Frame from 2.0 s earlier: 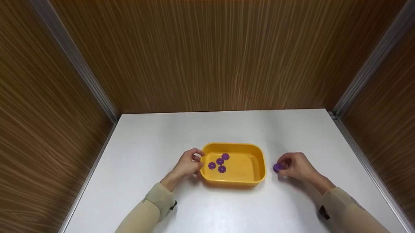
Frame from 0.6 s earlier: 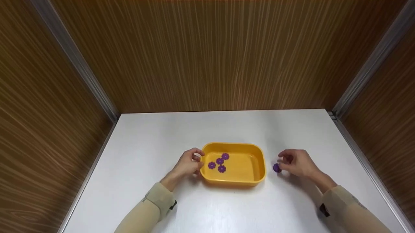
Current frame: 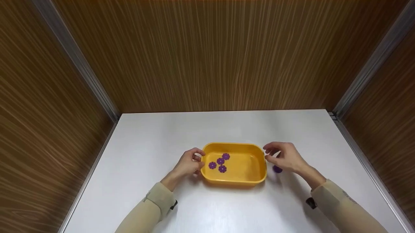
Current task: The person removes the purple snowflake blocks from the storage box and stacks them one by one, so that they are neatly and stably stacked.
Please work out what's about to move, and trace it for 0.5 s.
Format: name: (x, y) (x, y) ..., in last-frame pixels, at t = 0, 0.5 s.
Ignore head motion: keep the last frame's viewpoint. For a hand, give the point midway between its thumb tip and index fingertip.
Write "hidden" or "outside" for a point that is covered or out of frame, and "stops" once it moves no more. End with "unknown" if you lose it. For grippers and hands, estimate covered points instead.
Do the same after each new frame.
right hand: (268, 152) (251, 154)

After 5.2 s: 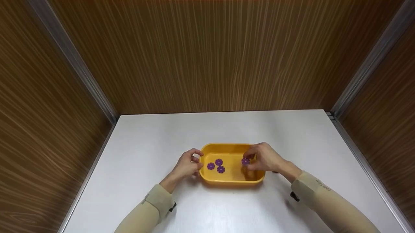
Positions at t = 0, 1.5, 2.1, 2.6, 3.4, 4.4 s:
purple snowflake block: (245, 161) (274, 162) (277, 167) (276, 167) (275, 168) hidden
right hand: (248, 161) (276, 162) (279, 166) (279, 168) (276, 163) (249, 160)

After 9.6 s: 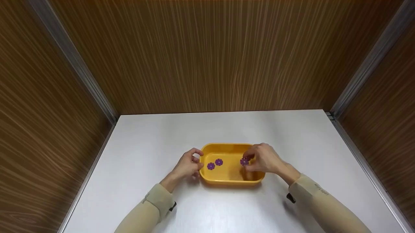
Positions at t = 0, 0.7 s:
purple snowflake block: (244, 161) (259, 158)
right hand: (246, 161) (261, 158)

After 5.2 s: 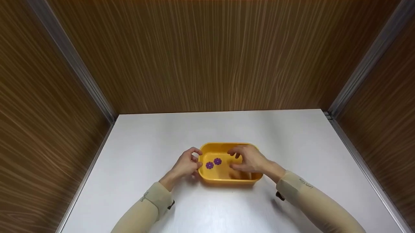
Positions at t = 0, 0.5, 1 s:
right hand: (232, 158) (225, 161) (221, 162)

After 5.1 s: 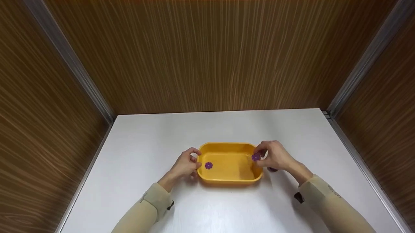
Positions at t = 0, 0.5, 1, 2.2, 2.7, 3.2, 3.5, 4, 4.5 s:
purple snowflake block: (256, 157) (264, 157) (270, 158) (274, 165) (273, 168) (273, 168) (273, 168) (273, 168) hidden
right hand: (258, 157) (265, 157) (272, 158) (277, 165) (276, 161) (268, 152) (258, 151) (243, 153) (234, 156)

